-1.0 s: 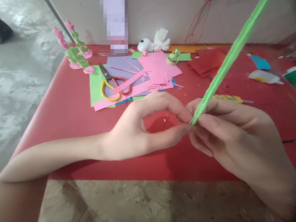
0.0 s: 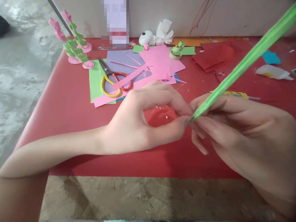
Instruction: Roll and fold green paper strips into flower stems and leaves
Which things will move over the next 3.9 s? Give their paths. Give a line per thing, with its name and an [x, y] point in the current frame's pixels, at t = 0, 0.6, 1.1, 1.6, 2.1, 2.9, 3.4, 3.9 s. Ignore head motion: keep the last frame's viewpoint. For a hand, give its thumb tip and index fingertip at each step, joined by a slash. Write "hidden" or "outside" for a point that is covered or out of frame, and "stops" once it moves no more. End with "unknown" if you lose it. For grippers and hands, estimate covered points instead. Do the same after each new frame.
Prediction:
long folded green paper strip: [238, 72] [231, 81] [225, 88] [234, 86] [230, 79] [229, 88] [228, 89] [228, 85]
left hand: [185, 118]/[188, 128] [186, 117]/[184, 125] [177, 114]/[180, 129] [195, 119]/[194, 129] [196, 117]/[188, 124] [196, 126]/[189, 130] [199, 117]/[191, 128] [198, 117]/[191, 127]

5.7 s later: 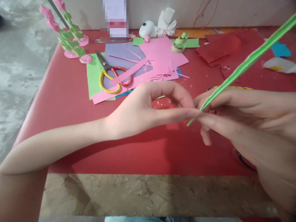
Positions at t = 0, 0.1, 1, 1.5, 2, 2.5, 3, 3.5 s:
long folded green paper strip: [236, 74] [234, 74] [228, 67] [230, 67] [228, 65] [228, 68] [228, 73] [228, 72]
left hand: [214, 113]/[192, 118] [216, 109]/[190, 117] [188, 109]/[201, 109] [192, 108]/[201, 108] [190, 107]/[196, 110] [189, 107]/[195, 112] [190, 106]/[193, 111] [192, 111]/[194, 112]
right hand: [195, 116]/[195, 119] [194, 115]/[193, 119] [191, 111]/[191, 120] [192, 111]/[187, 113] [194, 110]/[189, 122] [196, 107]/[195, 113] [194, 107]/[194, 111] [193, 109]/[192, 117]

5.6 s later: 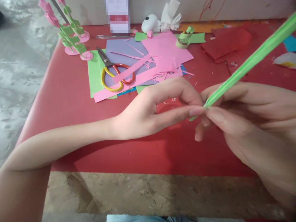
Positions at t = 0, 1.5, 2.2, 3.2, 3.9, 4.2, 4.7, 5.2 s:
long folded green paper strip: [240, 73] [249, 91] hidden hidden [251, 106] [255, 108] [255, 102] hidden
left hand: [203, 112]/[200, 116] [195, 119]/[191, 105] [181, 104]/[177, 116] [193, 89]/[187, 99] [190, 90]/[184, 97] [191, 88]/[193, 97] [201, 103]/[191, 110] [191, 97]/[194, 95]

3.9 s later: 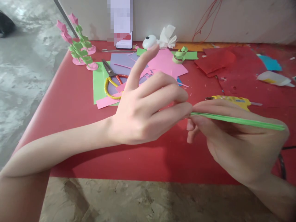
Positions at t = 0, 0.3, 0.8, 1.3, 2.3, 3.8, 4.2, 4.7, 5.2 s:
long folded green paper strip: [229, 119] [232, 121] [232, 116] [238, 106] [224, 113] [224, 109] [204, 102] [198, 95] [233, 90]
left hand: [184, 103]/[179, 109] [184, 102]/[186, 109] [192, 115]/[184, 120] [184, 109]/[186, 108] [189, 110]/[184, 112] [181, 113]/[181, 117] [166, 90]/[159, 102] [176, 94]/[171, 110] [191, 111]/[189, 126]
right hand: [191, 116]/[187, 117] [191, 121]/[191, 116] [191, 121]/[194, 133] [202, 105]/[205, 115] [192, 114]/[188, 120] [184, 115]/[190, 131] [182, 107]/[179, 114] [183, 99]/[181, 108] [191, 109]/[189, 111]

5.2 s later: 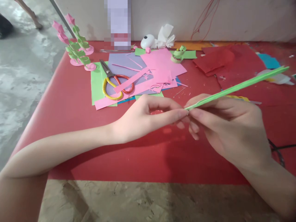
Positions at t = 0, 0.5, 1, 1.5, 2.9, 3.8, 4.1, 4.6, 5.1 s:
long folded green paper strip: [231, 90] [231, 86] [230, 85] [221, 83] [228, 89] [191, 137] [191, 137] [187, 143] [188, 140]
left hand: [189, 112]/[187, 127] [189, 117]/[192, 133] [187, 118]/[188, 113] [185, 117]/[183, 117] [183, 114]/[179, 114] [174, 117]/[175, 118] [183, 123]/[181, 124] [174, 120]/[174, 129] [187, 121]/[180, 122]
right hand: [189, 110]/[187, 111] [189, 112]/[191, 111] [190, 108]/[193, 108] [185, 109]/[187, 112] [188, 108]/[189, 106] [177, 123]/[177, 131] [181, 126]/[188, 135] [181, 127]/[186, 141] [180, 126]/[184, 135]

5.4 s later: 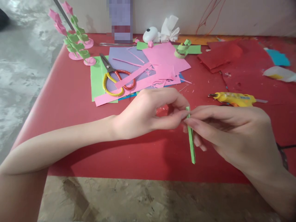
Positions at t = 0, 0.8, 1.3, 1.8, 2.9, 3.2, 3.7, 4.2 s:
long folded green paper strip: [191, 136] [189, 128] [186, 125] [187, 126] [194, 133] [195, 131] [192, 127] [187, 124]
left hand: [184, 112]/[181, 117] [184, 111]/[185, 114] [172, 111]/[174, 118] [174, 103]/[175, 110] [187, 109]/[190, 117] [186, 107]/[192, 115] [188, 109]/[191, 113] [181, 111]/[181, 117]
right hand: [183, 122]/[185, 129] [184, 117]/[188, 125] [186, 114]/[186, 121] [189, 115]/[187, 123] [188, 119]/[190, 126] [187, 123]/[183, 119] [186, 118]/[190, 121] [185, 115]/[188, 122]

